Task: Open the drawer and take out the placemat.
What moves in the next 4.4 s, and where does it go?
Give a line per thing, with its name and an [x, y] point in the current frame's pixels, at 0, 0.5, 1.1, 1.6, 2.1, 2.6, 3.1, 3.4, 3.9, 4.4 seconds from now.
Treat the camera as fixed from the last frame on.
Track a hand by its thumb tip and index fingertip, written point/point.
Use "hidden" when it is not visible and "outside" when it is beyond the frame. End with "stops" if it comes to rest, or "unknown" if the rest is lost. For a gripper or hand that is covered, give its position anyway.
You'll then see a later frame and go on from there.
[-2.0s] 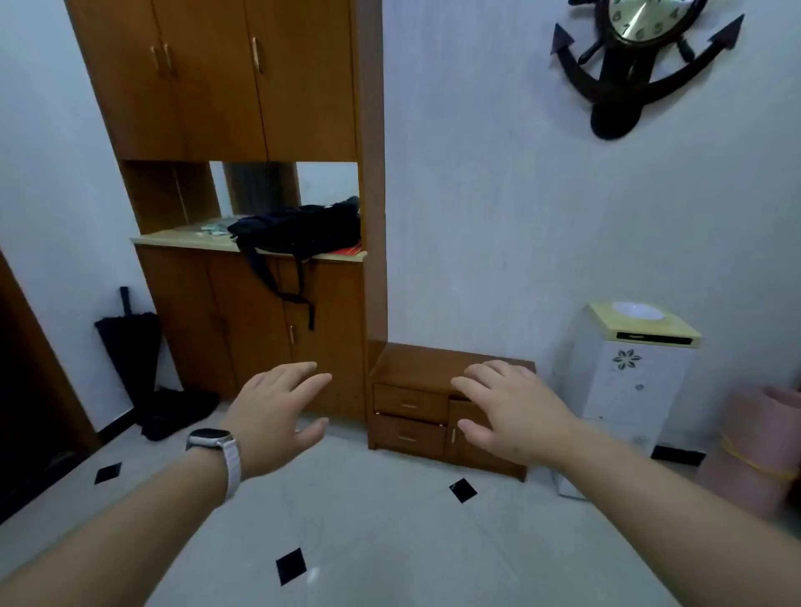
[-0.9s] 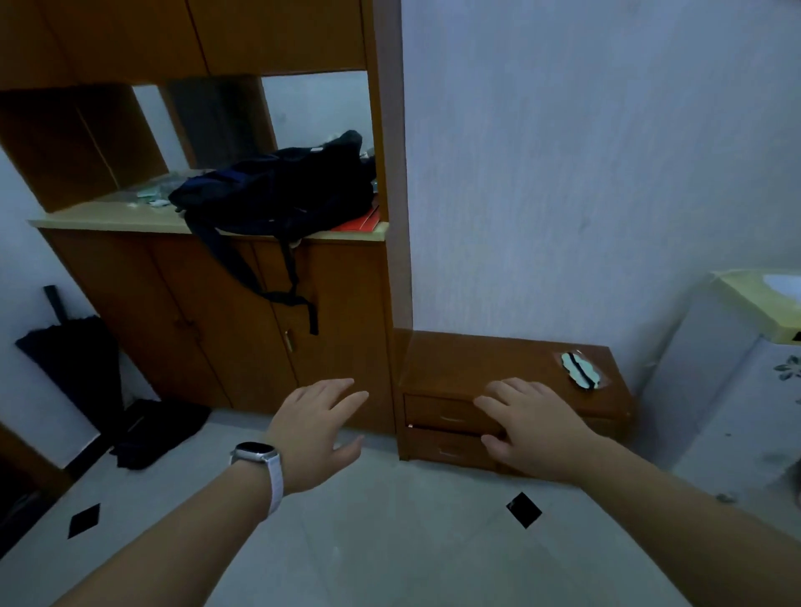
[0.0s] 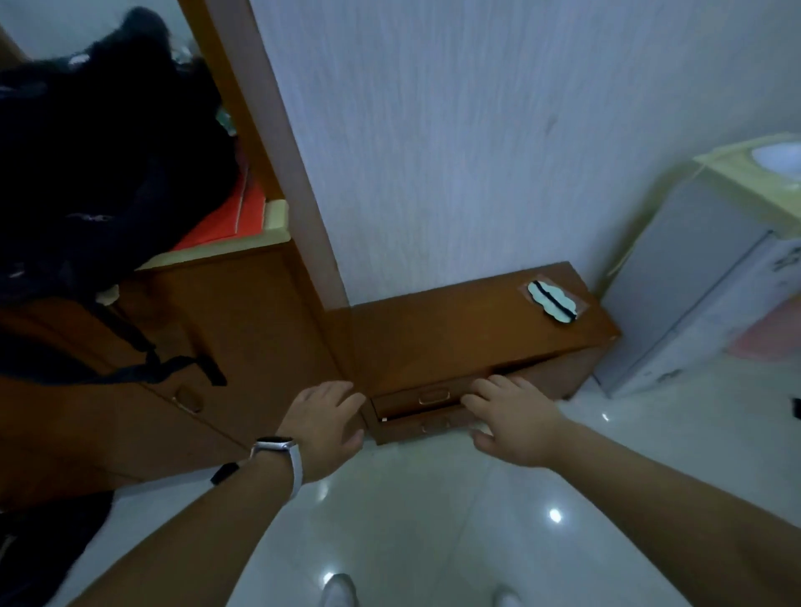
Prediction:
wooden drawer with metal handle: [425, 397] [425, 397] [425, 397] [429, 396] [438, 415] [447, 453] [446, 456] stops
left hand: [355, 439]/[352, 414] [375, 406]/[382, 394] [410, 393]/[418, 371] stops
right hand: [473, 430]/[474, 413] [418, 415]/[430, 400] [427, 417]/[432, 409] [422, 411]/[425, 402] [431, 437]/[436, 438] [444, 478]/[448, 480] [443, 479]/[447, 478] [480, 444]/[482, 441] [492, 434]/[477, 406] [497, 433]/[469, 425]

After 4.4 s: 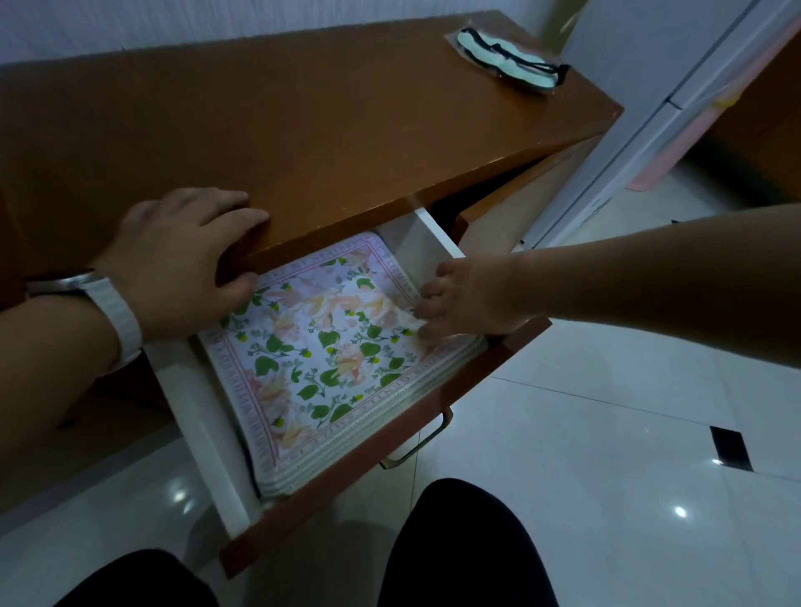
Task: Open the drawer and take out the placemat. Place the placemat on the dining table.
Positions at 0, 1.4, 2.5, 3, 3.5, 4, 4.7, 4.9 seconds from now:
lily-print placemat with pink lettered border: [332, 350] [365, 358] [426, 401] [420, 399] [480, 456] hidden hidden hidden
left hand: [254, 281]/[260, 211] [304, 297]/[295, 223] [488, 590]/[462, 509] [367, 379]/[314, 360] [359, 428]/[341, 381] unknown
right hand: [481, 327]/[418, 329] [506, 304]/[489, 291] [532, 416]/[521, 403] [523, 412]/[515, 391] [620, 466]/[623, 436] unknown

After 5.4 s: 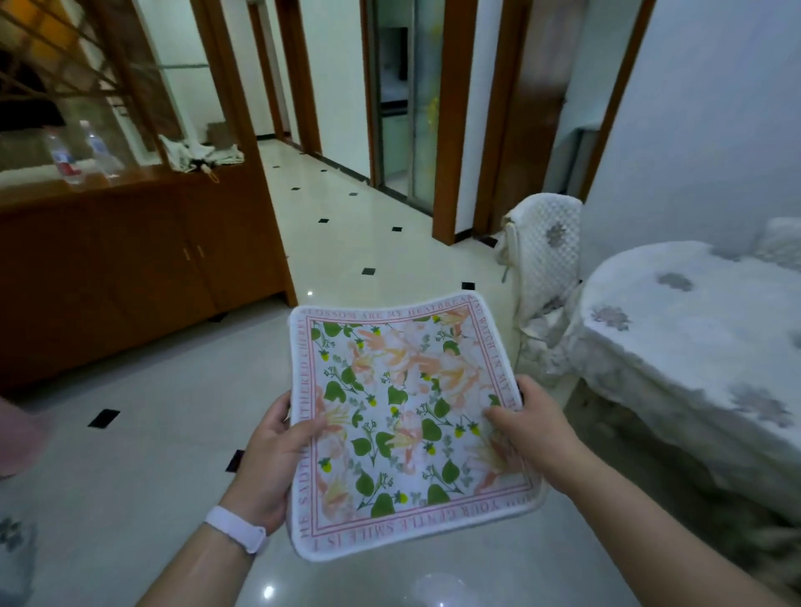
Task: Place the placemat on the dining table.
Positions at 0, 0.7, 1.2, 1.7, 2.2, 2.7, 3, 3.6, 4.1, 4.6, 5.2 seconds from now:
lily-print placemat with pink lettered border: [404, 419] [499, 301] [569, 295] [640, 282] [675, 298] [661, 304] [660, 303] [662, 299] [678, 297] [711, 313] outside
left hand: [328, 422]/[324, 392] [457, 280]/[462, 273] [535, 272]/[542, 267] [608, 259]/[613, 255] [645, 276]/[652, 273] [630, 279]/[638, 282] [638, 279]/[646, 280] [647, 280]/[658, 280] [662, 274]/[674, 270] [694, 288]/[704, 290] outside
right hand: [488, 407]/[490, 392] [553, 316]/[560, 309] [615, 321]/[621, 314] [686, 305]/[690, 304] [708, 323]/[717, 328] [690, 322]/[699, 330] [682, 329]/[682, 333] [688, 320]/[698, 318] [710, 322]/[718, 331] [743, 343]/[752, 341] outside

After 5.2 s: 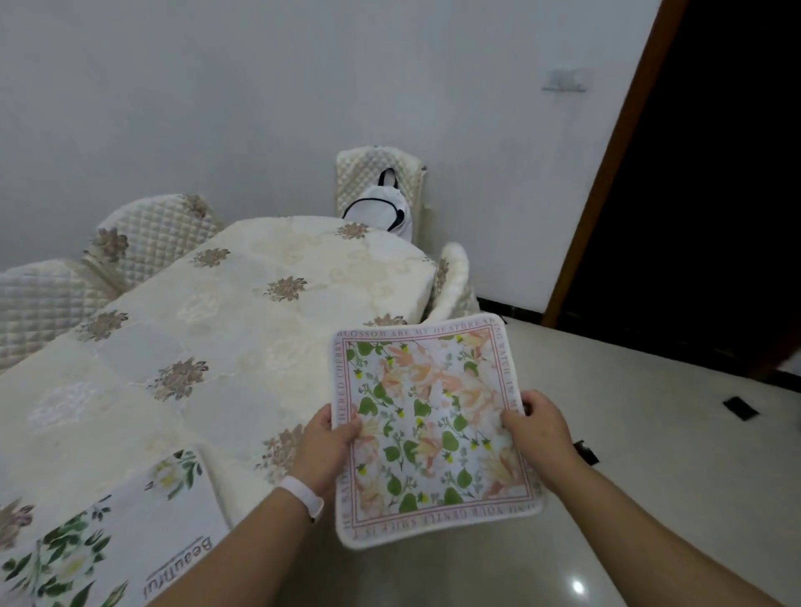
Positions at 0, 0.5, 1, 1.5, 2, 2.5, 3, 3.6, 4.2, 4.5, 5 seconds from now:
lily-print placemat with pink lettered border: [432, 426] [537, 367] [565, 272] [571, 235] [557, 191] [462, 180] [390, 183] [334, 214] [328, 244] stops
left hand: [358, 423]/[361, 412] [475, 349]/[479, 338] [516, 258]/[518, 253] [531, 222]/[532, 218] [525, 182]/[524, 180] [436, 180]/[434, 177] [371, 187]/[368, 185] [336, 219]/[332, 221] [356, 244]/[350, 244] [355, 251]/[355, 256] [327, 256]/[310, 269]
right hand: [506, 412]/[504, 408] [615, 366]/[612, 360] [625, 262]/[624, 258] [622, 223]/[622, 221] [596, 176]/[594, 174] [490, 162]/[487, 160] [409, 164]/[407, 162] [325, 190]/[323, 192] [297, 224]/[293, 229] [302, 231]/[290, 235] [322, 256]/[304, 266]

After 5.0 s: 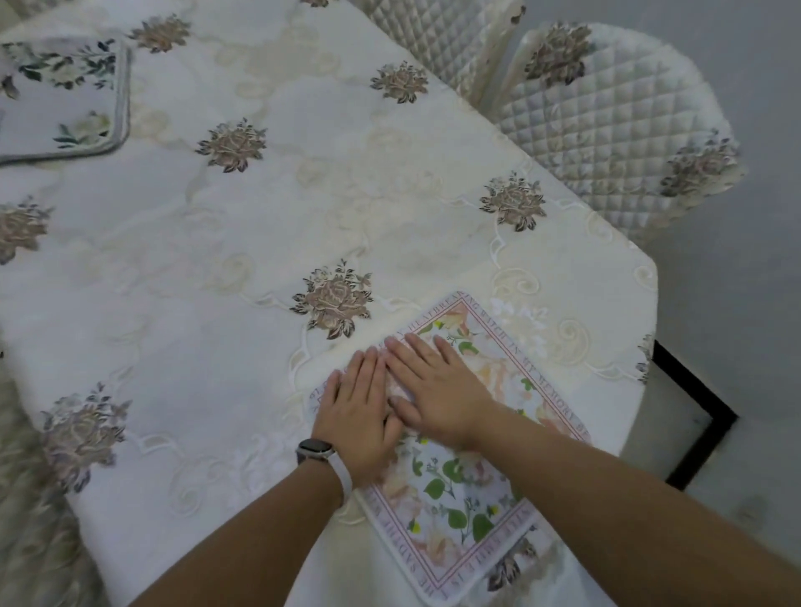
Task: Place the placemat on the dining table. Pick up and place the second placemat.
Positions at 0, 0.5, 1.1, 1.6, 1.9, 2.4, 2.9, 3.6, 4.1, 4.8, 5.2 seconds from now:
left hand: [394, 408]/[379, 361] [387, 360]/[355, 314] [366, 444]/[330, 389] [486, 546]/[437, 448] [476, 471]/[433, 395] [394, 521]/[359, 454] outside/[218, 547] outside outside outside outside
right hand: [392, 395]/[387, 348] [423, 322]/[429, 281] [513, 409]/[522, 360] [438, 481]/[436, 428] [454, 427]/[453, 376] [551, 432]/[549, 387] [411, 488]/[411, 445] outside outside outside outside

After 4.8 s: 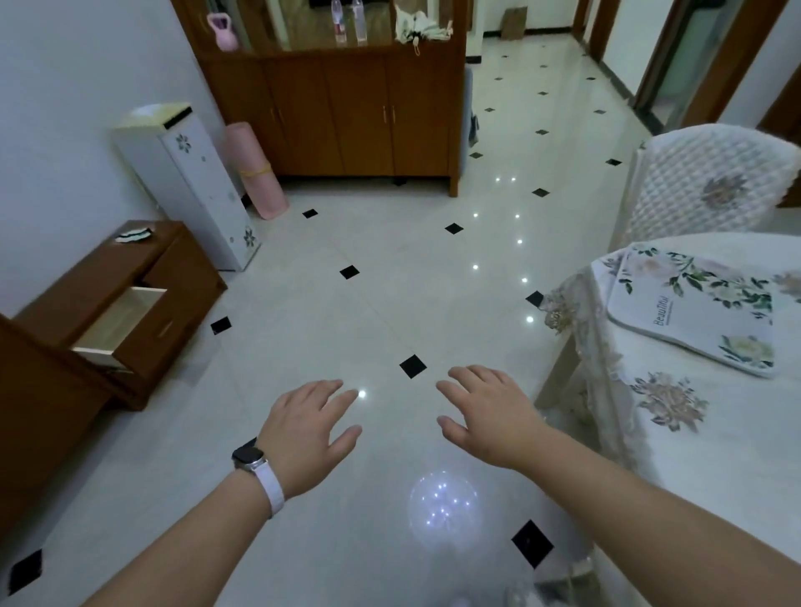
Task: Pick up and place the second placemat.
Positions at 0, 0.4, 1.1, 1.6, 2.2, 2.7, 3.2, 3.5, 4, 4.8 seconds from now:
white rose placemat printed 'Beautiful': [695, 307] [695, 307] [695, 307] [695, 307] [678, 302] [678, 303] [682, 292] [699, 283] [698, 248] [592, 134]
left hand: [353, 429]/[348, 401] [373, 329]/[375, 317] [463, 227]/[471, 228] [567, 207]/[569, 210] [660, 232]/[663, 237] [694, 241]/[689, 242] [702, 240]/[698, 236] [712, 226]/[709, 229] [682, 192]/[683, 198] [558, 113]/[562, 114]
right hand: [448, 422]/[453, 401] [461, 344]/[470, 332] [522, 260]/[541, 255] [608, 250]/[619, 259] [667, 309]/[689, 327] [670, 305]/[685, 333] [666, 288]/[674, 294] [689, 281]/[702, 285] [708, 261]/[719, 261] [620, 131]/[623, 126]

